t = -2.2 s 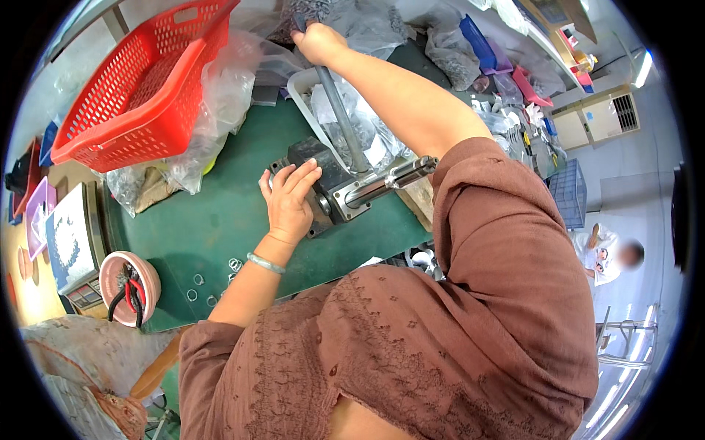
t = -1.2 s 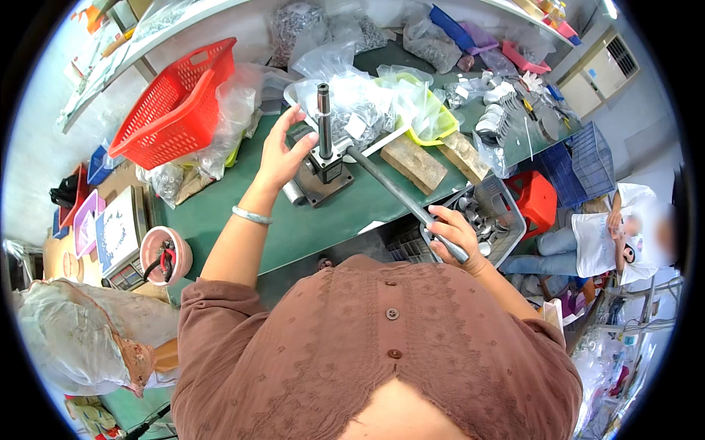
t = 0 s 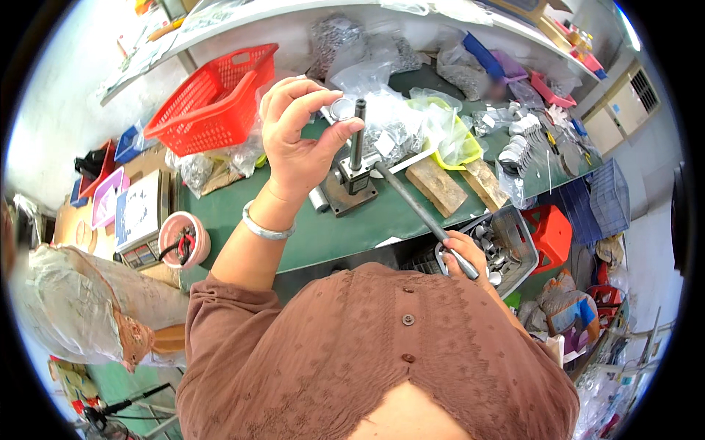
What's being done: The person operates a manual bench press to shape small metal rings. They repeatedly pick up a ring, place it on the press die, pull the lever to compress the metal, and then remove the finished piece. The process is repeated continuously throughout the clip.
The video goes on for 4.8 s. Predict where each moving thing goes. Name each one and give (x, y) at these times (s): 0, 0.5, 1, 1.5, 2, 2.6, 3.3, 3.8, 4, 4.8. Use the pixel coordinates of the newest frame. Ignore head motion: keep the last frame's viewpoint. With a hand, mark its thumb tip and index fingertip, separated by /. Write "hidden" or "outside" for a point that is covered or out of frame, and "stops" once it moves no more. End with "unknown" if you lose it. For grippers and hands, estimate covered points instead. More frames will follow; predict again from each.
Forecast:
long grey metal press lever: (425, 218) (432, 209) (439, 207) (432, 211) (426, 210) (428, 214) (425, 218) (426, 219) (426, 219) (411, 111)
small silver ring: (343, 109) (249, 261) hidden hidden hidden hidden hidden hidden hidden hidden
small silver ring: hidden (265, 258) (265, 258) (264, 256) (263, 256) (271, 214) (357, 103) (357, 141) (357, 155) hidden
left hand: (354, 124)/(334, 97) (250, 259)/(242, 250) (257, 265)/(250, 250) (266, 264)/(265, 259) (265, 262)/(264, 258) (260, 214)/(269, 212) (355, 94)/(355, 100) (357, 141)/(355, 129) (356, 155)/(353, 145) (309, 177)/(323, 156)
right hand: (445, 257)/(447, 243) (465, 255)/(462, 242) (473, 244)/(472, 242) (464, 257)/(462, 241) (459, 257)/(458, 241) (457, 256)/(456, 243) (443, 258)/(445, 245) (443, 259)/(447, 246) (444, 259)/(447, 246) (423, 80)/(425, 82)

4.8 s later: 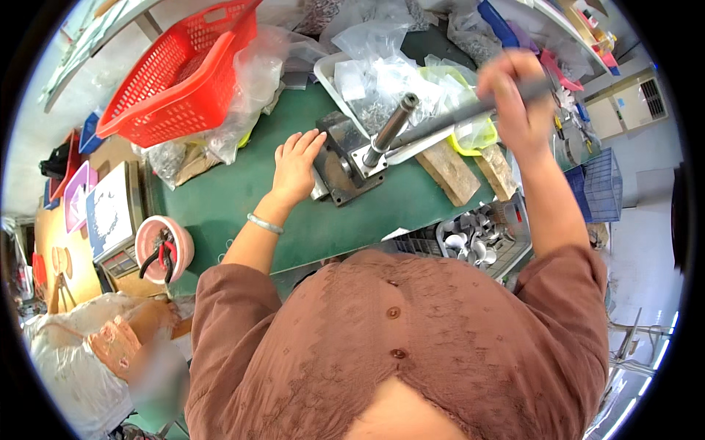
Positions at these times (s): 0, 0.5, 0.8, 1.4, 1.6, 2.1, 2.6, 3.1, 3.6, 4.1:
long grey metal press lever: (463, 113) (393, 65) (389, 63) (416, 70) (477, 164) (385, 65) (451, 220) (448, 224) (449, 225) (448, 211)
small silver ring: hidden hidden hidden hidden hidden hidden hidden (369, 143) (404, 75) (224, 241)
left hand: (304, 161)/(322, 136) (323, 157)/(346, 138) (322, 156)/(346, 134) (317, 155)/(343, 134) (316, 155)/(344, 132) (321, 158)/(345, 134) (313, 156)/(342, 131) (370, 152)/(364, 129) (405, 95)/(401, 65) (231, 247)/(219, 234)
right hand: (489, 79)/(486, 77) outside outside outside/(417, 14) (511, 134)/(509, 144) outside (474, 270)/(478, 257) (460, 274)/(467, 254) (462, 271)/(467, 254) (476, 264)/(474, 246)

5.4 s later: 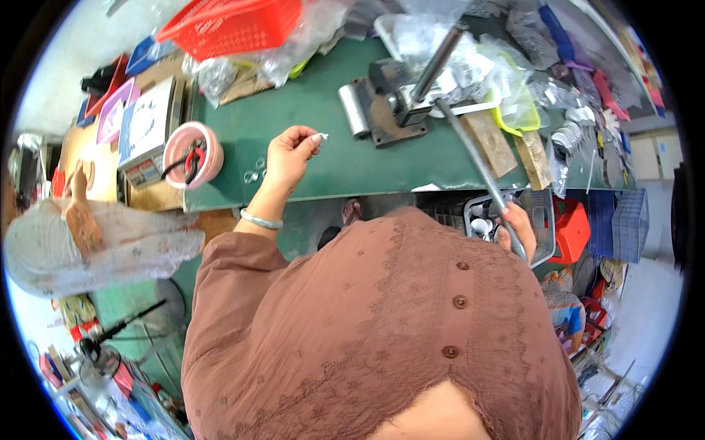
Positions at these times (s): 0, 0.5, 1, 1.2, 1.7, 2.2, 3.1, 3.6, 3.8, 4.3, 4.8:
long grey metal press lever: (484, 173) (482, 176) (482, 177) (481, 176) (504, 150) (414, 42) (475, 162) (414, 39) (414, 40) (503, 142) (504, 145)
small silver ring: (321, 137) (447, 27) (437, 37) (422, 75) hidden hidden hidden hidden hidden hidden hidden
left hand: (317, 137)/(316, 137) (445, 17)/(442, 17) (428, 35)/(425, 32) (426, 80)/(417, 58) (364, 77)/(379, 59) (369, 98)/(394, 83) (364, 92)/(391, 78) (371, 97)/(394, 83) (370, 98)/(393, 82) (362, 94)/(389, 76) (367, 93)/(391, 77)
right hand: (499, 230)/(504, 211) (492, 227)/(499, 211) (492, 228)/(499, 211) (491, 228)/(499, 210) (530, 190)/(534, 173) outside (501, 244)/(505, 220) outside outside (537, 177)/(534, 170) (538, 192)/(537, 171)

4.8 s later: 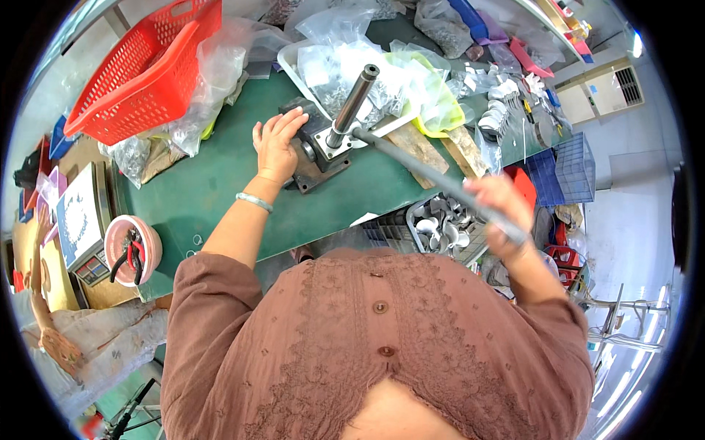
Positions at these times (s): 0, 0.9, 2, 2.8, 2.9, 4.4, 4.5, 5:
long grey metal press lever: (436, 179) (330, 60) (419, 205) stops
small silver ring: hidden hidden (330, 128) (218, 156) (204, 176) hidden hidden hidden
small silver ring: hidden hidden hidden hidden hidden (347, 57) (351, 56) (332, 118)
left hand: (283, 140)/(304, 118) (286, 147)/(307, 122) (333, 141)/(318, 108) (232, 168)/(208, 156) (220, 183)/(197, 172) (329, 50)/(321, 41) (338, 49)/(329, 40) (276, 86)/(280, 77)
right hand: (480, 220)/(475, 195) outside (437, 257)/(444, 236) (441, 250)/(445, 231) (444, 250)/(447, 232) (437, 252)/(442, 235) stops

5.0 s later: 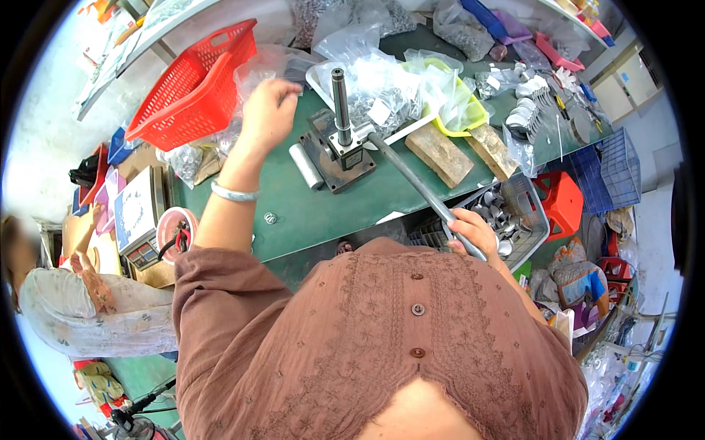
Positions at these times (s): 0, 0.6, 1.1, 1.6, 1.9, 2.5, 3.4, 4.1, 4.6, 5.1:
long grey metal press lever: (426, 194) (372, 50) (349, 73) (429, 189) (427, 158) (352, 83) (425, 188) (353, 69) (355, 66) (426, 193)
left hand: (291, 98)/(295, 91) (308, 151)/(327, 129) (317, 150)/(333, 130) (313, 147)/(329, 126) (314, 148)/(329, 127) (320, 149)/(331, 130) (313, 146)/(328, 125) (319, 152)/(332, 128) (316, 149)/(330, 128) (311, 141)/(322, 116)
right hand: (446, 243)/(451, 225) (355, 0)/(363, 17) (302, 17)/(316, 18) (467, 254)/(463, 235) (470, 185)/(466, 172) (296, 38)/(311, 38) (453, 243)/(453, 219) (306, 8)/(319, 18) (319, 2)/(332, 13) (450, 245)/(453, 221)

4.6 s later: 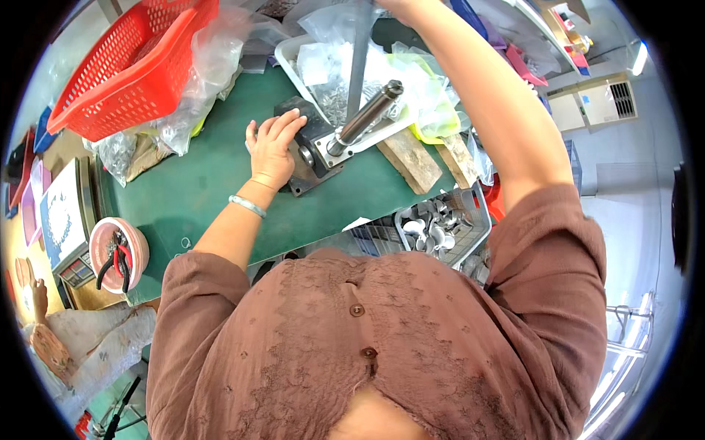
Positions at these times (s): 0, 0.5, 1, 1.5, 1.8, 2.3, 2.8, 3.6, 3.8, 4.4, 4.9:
long grey metal press lever: (359, 57) (416, 213) (416, 213) (416, 212) (415, 204) (417, 203) (418, 203) (418, 203) (418, 204) (416, 206) (415, 214)
small silver ring: hidden hidden (333, 126) (379, 64) (228, 157) (197, 239) hidden hidden hidden hidden hidden
small silver ring: hidden hidden hidden hidden hidden hidden (217, 217) (220, 217) (214, 217) (255, 195) (371, 72)
left hand: (281, 144)/(303, 120) (279, 135)/(298, 106) (342, 136)/(332, 117) (383, 84)/(388, 44) (237, 171)/(221, 147) (204, 246)/(193, 230) (215, 224)/(215, 217) (219, 225)/(221, 212) (215, 223)/(216, 210) (260, 209)/(256, 169) (374, 85)/(373, 59)
right hand: outside (433, 264)/(441, 243) (428, 257)/(436, 239) (426, 253)/(433, 236) (431, 249)/(434, 232) (437, 246)/(439, 230) (438, 246)/(440, 231) (438, 249)/(440, 232) (437, 250)/(441, 233) (431, 252)/(435, 235) (427, 253)/(432, 238)

